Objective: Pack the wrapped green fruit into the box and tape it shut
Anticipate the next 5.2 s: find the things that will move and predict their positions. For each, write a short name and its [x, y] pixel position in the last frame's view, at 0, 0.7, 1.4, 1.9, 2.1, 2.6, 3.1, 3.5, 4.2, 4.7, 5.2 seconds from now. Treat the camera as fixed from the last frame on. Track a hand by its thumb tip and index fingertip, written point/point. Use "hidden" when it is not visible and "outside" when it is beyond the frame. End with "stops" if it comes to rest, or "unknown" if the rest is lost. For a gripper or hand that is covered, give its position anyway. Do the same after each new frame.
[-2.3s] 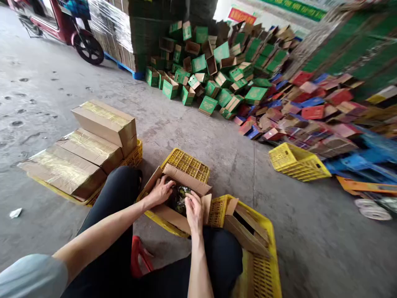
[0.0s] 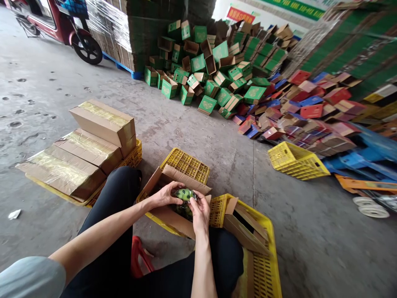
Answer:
plastic-wrapped green fruit: [184, 195] [184, 194] [185, 191] [183, 197] [183, 196] [186, 193] [176, 189] [182, 196] [174, 181] [166, 190] hidden
left hand: [183, 203]/[185, 186] [183, 200]/[185, 188] [181, 197]/[183, 180] [181, 187]/[180, 191] [179, 185]/[180, 188] [177, 180]/[179, 187] [180, 189]/[180, 188] [183, 200]/[187, 193] [179, 188]/[177, 178] [172, 184]/[174, 183] [167, 201]/[175, 193]
right hand: [192, 197]/[194, 191] [189, 199]/[195, 187] [187, 198]/[194, 185] [192, 196]/[189, 192] [195, 195]/[190, 194] [200, 195]/[193, 195] [183, 199]/[179, 195] [189, 195]/[189, 190] [191, 195]/[190, 190] [192, 200]/[191, 195] [183, 208]/[187, 195]

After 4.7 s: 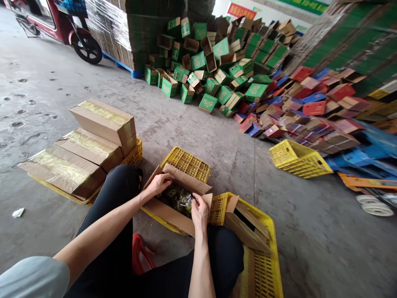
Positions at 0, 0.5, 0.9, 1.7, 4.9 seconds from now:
left hand: [173, 183]/[175, 182] [168, 199]/[176, 192] [173, 188]/[177, 186] [170, 189]/[173, 182] [182, 194]/[183, 189]
right hand: [193, 198]/[191, 193] [184, 207]/[188, 194] [188, 205]/[188, 200] [193, 197]/[199, 190] unknown

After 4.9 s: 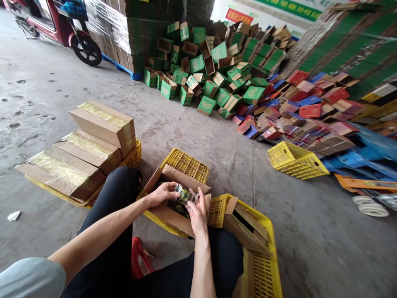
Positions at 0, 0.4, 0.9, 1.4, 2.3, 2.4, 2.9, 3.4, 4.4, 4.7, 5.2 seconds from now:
plastic-wrapped green fruit: [184, 195] [185, 194] [183, 194] [184, 196] [183, 195] [184, 195] [184, 195] [184, 193] [166, 185] [166, 184] [166, 181]
left hand: [181, 195]/[182, 190] [181, 197]/[185, 186] [181, 195]/[184, 190] [181, 193]/[184, 189] [180, 197]/[182, 183] [180, 197]/[181, 181] [179, 194]/[182, 191] [180, 194]/[181, 189] [163, 180]/[173, 173] [164, 178]/[170, 177] [169, 182]/[173, 182]

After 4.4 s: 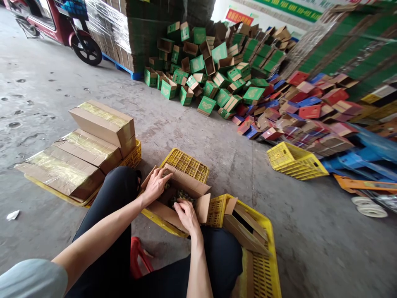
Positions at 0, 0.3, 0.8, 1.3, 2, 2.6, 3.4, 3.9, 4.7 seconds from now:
left hand: [163, 180]/[173, 173] [164, 178]/[170, 177] [169, 182]/[173, 182] [175, 204]/[183, 187] [182, 206]/[183, 199] [182, 205]/[187, 198] [182, 191]/[180, 203] [182, 195]/[182, 199] [179, 185]/[182, 184]
right hand: [176, 203]/[172, 207] [174, 206]/[171, 210] [185, 198]/[180, 206] [198, 196]/[192, 197] [192, 196]/[190, 197] [194, 195]/[191, 196] [199, 195]/[195, 195] [200, 195]/[195, 196] [194, 196]/[193, 192]

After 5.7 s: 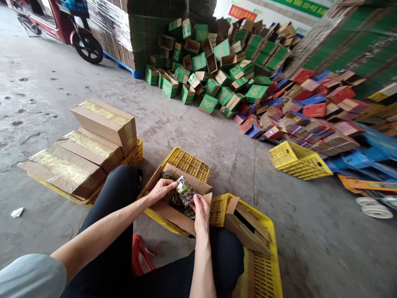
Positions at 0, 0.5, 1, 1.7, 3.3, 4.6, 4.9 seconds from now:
plastic-wrapped green fruit: [185, 190] [183, 193] [183, 195] [182, 195] [186, 194] [168, 194] hidden
left hand: [180, 182]/[175, 191] [180, 184]/[175, 192] [181, 189]/[178, 190] [181, 187]/[177, 190] [181, 187]/[179, 189] [177, 182]/[179, 179] [180, 193]/[182, 190]
right hand: [195, 194]/[191, 195] [193, 195]/[190, 194] [193, 195]/[190, 194] [193, 195]/[190, 195] [186, 200]/[185, 201] [162, 198]/[161, 190] [155, 207]/[156, 200]

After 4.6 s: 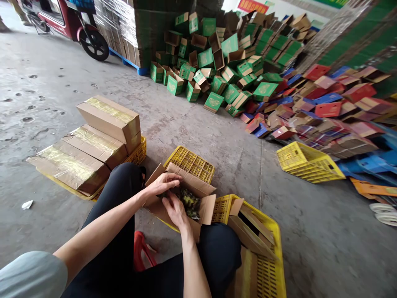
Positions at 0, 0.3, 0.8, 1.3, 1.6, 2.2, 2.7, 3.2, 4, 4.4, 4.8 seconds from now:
plastic-wrapped green fruit: hidden hidden [185, 199] [187, 197] [189, 194] [189, 195] [190, 190] [191, 192] [190, 193] stops
left hand: [180, 182]/[183, 179] [183, 193]/[185, 190] [178, 201]/[178, 198] [183, 203]/[186, 191] [185, 192]/[184, 190] [185, 190]/[190, 184] [184, 187]/[188, 179] [186, 191]/[187, 192] [185, 185]/[180, 191] [185, 187]/[185, 190] [184, 184]/[182, 188]
right hand: [165, 198]/[164, 189] [157, 206]/[159, 199] [192, 203]/[189, 194] [196, 199]/[195, 197] [199, 196]/[199, 189] [198, 196]/[194, 192] [199, 195]/[202, 186] [198, 196]/[197, 194] stops

